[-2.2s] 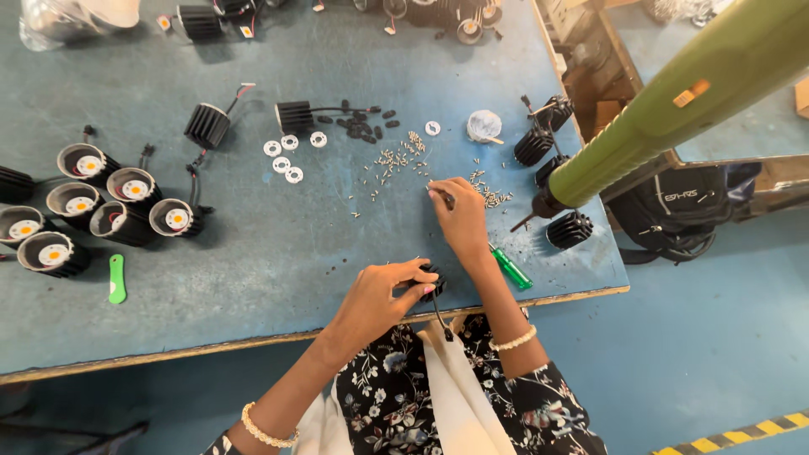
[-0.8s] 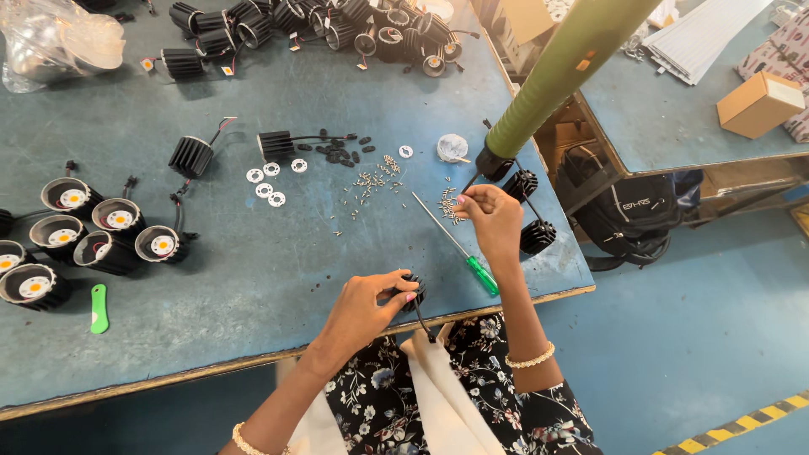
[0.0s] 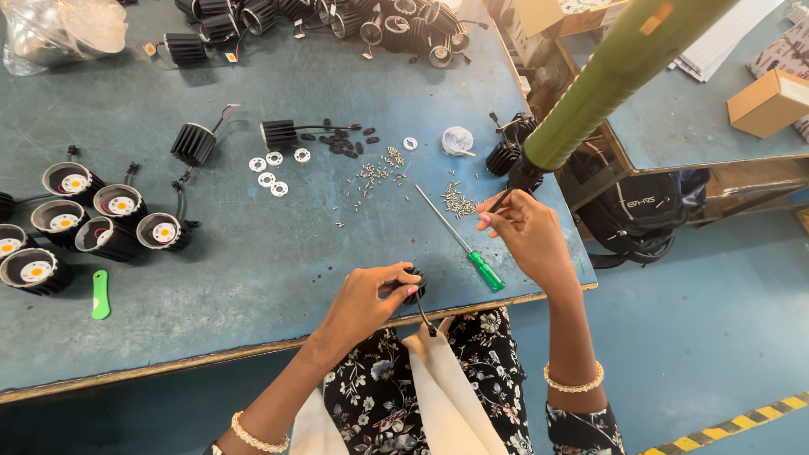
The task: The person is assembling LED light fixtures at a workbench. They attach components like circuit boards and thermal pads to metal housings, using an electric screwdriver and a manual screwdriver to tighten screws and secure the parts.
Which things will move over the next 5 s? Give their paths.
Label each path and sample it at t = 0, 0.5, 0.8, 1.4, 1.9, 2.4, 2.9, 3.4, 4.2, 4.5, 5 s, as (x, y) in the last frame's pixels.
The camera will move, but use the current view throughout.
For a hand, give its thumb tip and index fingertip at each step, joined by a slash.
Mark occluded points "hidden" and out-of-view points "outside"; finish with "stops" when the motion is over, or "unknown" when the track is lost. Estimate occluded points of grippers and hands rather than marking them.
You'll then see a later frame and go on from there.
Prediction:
olive green electric screwdriver: (607, 76) (607, 79) (606, 76) (613, 102) (595, 157) (547, 186) (544, 197) (538, 191) (529, 187) (527, 189) (531, 183)
left hand: (413, 289)/(413, 272) (413, 289)/(414, 275) (413, 290)/(414, 275) (414, 291)/(415, 273) (414, 290)/(417, 279) (415, 289)/(417, 277) (414, 287)/(417, 277) (414, 288)/(417, 272) (415, 298)/(418, 280) (418, 305)/(418, 285) (419, 305)/(418, 282)
right hand: (485, 214)/(487, 214) (485, 209)/(492, 209) (486, 211)/(494, 211) (544, 183)/(563, 111) (638, 209)/(532, 171) (566, 234)/(491, 203) (557, 244)/(482, 216) (553, 237)/(481, 212) (551, 235)/(477, 214) (544, 238)/(473, 210) (550, 223)/(477, 209)

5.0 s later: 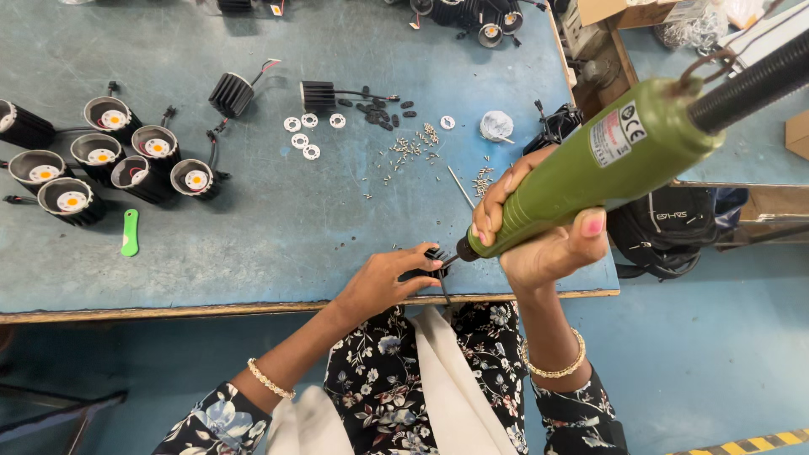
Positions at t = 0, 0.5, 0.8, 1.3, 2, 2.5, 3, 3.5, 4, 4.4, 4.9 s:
olive green electric screwdriver: (588, 169) (589, 170) (579, 171) (680, 174) (690, 179) (653, 51) stops
green-handled manual screwdriver: (468, 198) (468, 198) (468, 198) (468, 198) (468, 198) (468, 198) (544, 244) (518, 247) (510, 245) (489, 240) (459, 229)
left hand: (434, 285)/(435, 262) (436, 285)/(434, 261) (435, 283)/(434, 261) (437, 286)/(435, 263) (423, 260)/(426, 238) (434, 265)/(441, 245) stops
right hand: (607, 212)/(520, 192) (608, 218)/(525, 190) (611, 209)/(513, 190) (726, 235)/(581, 199) (734, 238)/(603, 192) (557, 225)/(560, 229) (589, 261)/(590, 247) (601, 257)/(607, 248) (595, 258)/(601, 248) (570, 236)/(593, 235) (529, 229)/(542, 219)

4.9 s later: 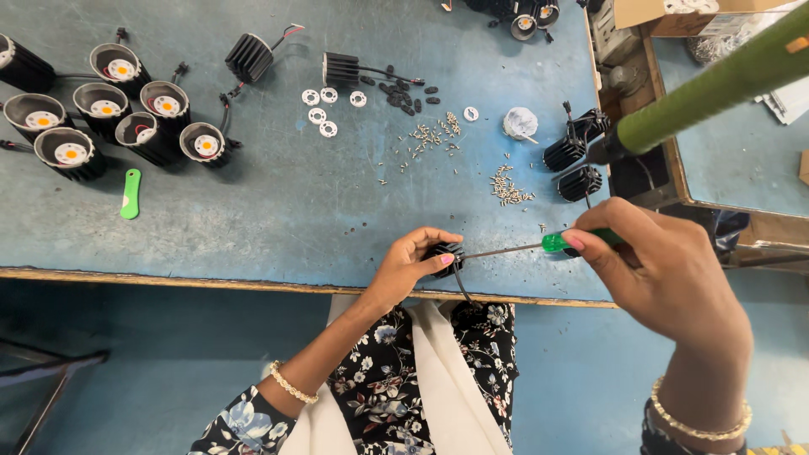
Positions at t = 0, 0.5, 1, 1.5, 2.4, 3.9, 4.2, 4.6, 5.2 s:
green-handled manual screwdriver: (549, 243) (551, 226) (541, 224) (521, 226) (512, 227) (512, 215) (502, 239) (519, 211) (515, 231)
left hand: (450, 259)/(456, 241) (452, 260)/(457, 241) (453, 258)/(457, 241) (452, 258)/(457, 242) (463, 271)/(463, 235) stops
right hand: (569, 239)/(582, 230) (572, 192)/(572, 187) (581, 183)/(559, 200) (615, 171)/(598, 218) (589, 160)/(572, 212) (611, 141)/(580, 186) (594, 194)/(553, 234) (625, 112)/(590, 174) (642, 176)/(590, 217)

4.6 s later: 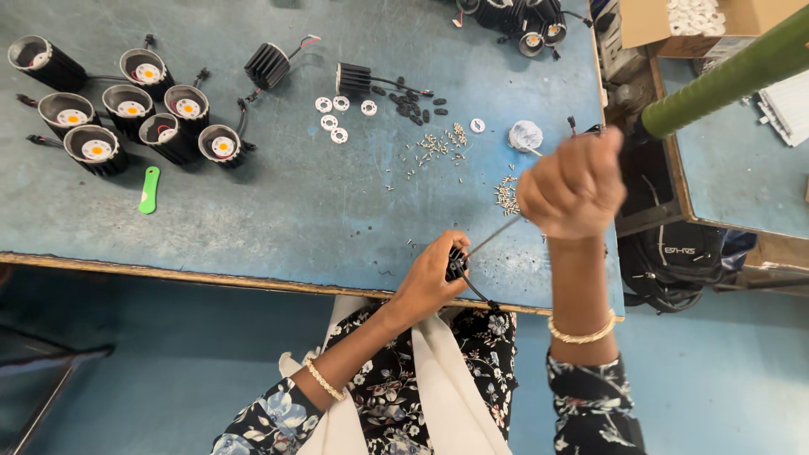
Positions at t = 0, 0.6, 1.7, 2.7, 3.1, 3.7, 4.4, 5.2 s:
black finned LED housing with cable: (455, 263) (452, 263) (452, 263) (450, 262) (453, 260) (446, 262) (442, 266) (463, 287)
green-handled manual screwdriver: (520, 217) (513, 234) (544, 215) (519, 237) (511, 254) (567, 259) (533, 267) (487, 257)
left hand: (468, 273)/(465, 243) (468, 275)/(463, 244) (465, 274)/(463, 245) (463, 273)/(461, 243) (465, 272)/(462, 244) (448, 264)/(461, 235) (444, 282)/(461, 253) (402, 183)/(402, 172)
right hand: (624, 124)/(590, 184) (639, 186)/(589, 226) (632, 159)/(589, 193) (610, 175)/(586, 220) (603, 178)/(581, 230) (667, 192)/(628, 234) (593, 286)/(562, 292) (560, 258)/(536, 266)

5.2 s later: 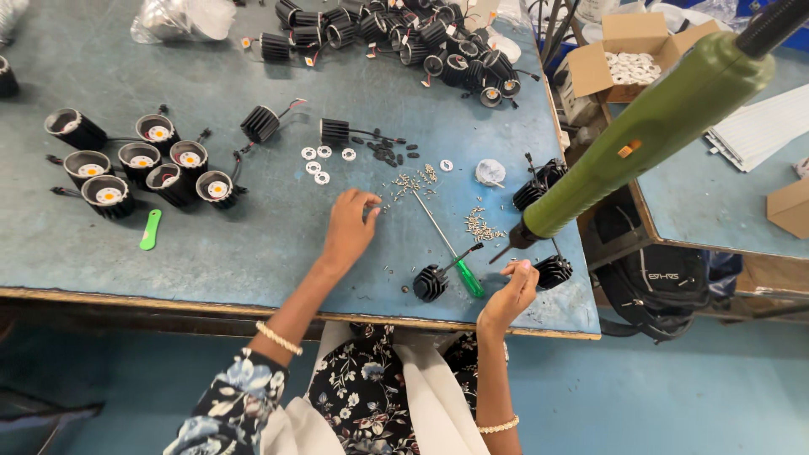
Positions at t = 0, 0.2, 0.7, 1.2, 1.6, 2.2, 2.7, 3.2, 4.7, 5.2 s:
black finned LED housing with cable: (430, 283) (430, 283) (430, 283) (430, 283) (430, 283) (430, 283) (430, 283) (430, 283) (412, 272) (416, 274)
olive green electric screwdriver: (638, 136) (638, 136) (638, 136) (638, 136) (540, 215) (495, 245) (554, 261) (561, 244) (547, 74) (547, 74)
green-handled manual screwdriver: (455, 257) (455, 257) (455, 257) (455, 257) (455, 257) (455, 257) (455, 257) (455, 257) (445, 246) (533, 247)
left hand: (378, 210)/(377, 200) (386, 210)/(379, 202) (396, 198)/(389, 199) (433, 207)/(424, 204) (418, 273)/(408, 264) (422, 335)/(423, 316) (434, 346)/(442, 323) (436, 333)/(439, 304) (420, 298)/(415, 251) (423, 296)/(412, 249)
right hand: (528, 266)/(508, 276) (526, 266)/(507, 277) (537, 262)/(515, 276) (520, 243)/(502, 250) (495, 202)/(480, 200) (545, 166)/(513, 150) (672, 323)/(582, 243) (652, 298)/(583, 231) (457, 275)/(477, 261) (607, 266)/(624, 248)

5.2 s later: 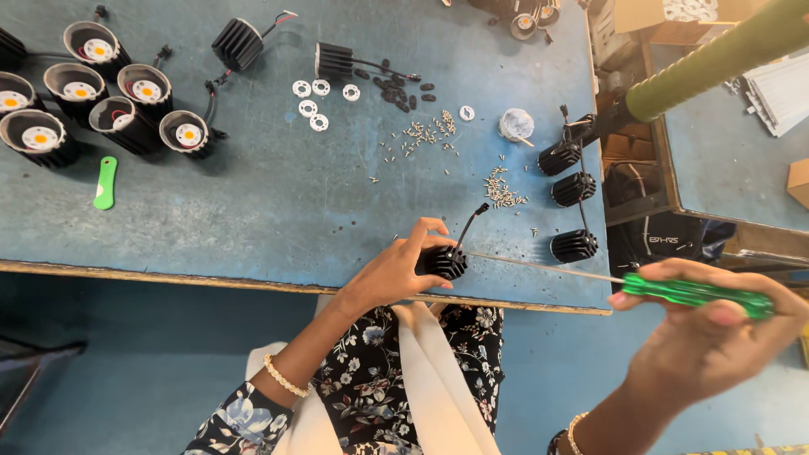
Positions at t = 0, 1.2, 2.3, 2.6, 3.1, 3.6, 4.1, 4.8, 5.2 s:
green-handled manual screwdriver: (628, 283) (552, 241) (547, 238) (670, 294) (498, 251) (495, 237) stops
left hand: (449, 285)/(440, 232) (450, 287)/(441, 233) (450, 263)/(456, 254) (449, 261)/(456, 257) (446, 262)/(454, 253) (448, 265)/(455, 253) (451, 263)/(455, 253) (456, 257)/(456, 248) (460, 259)/(460, 251)
right hand: (728, 327)/(724, 289) (585, 224)/(609, 233) (577, 229)/(577, 209) (743, 316)/(729, 307) (510, 273)/(513, 260) (465, 266)/(464, 254) (461, 265)/(480, 247) (461, 263)/(485, 248) (481, 262)/(483, 254)

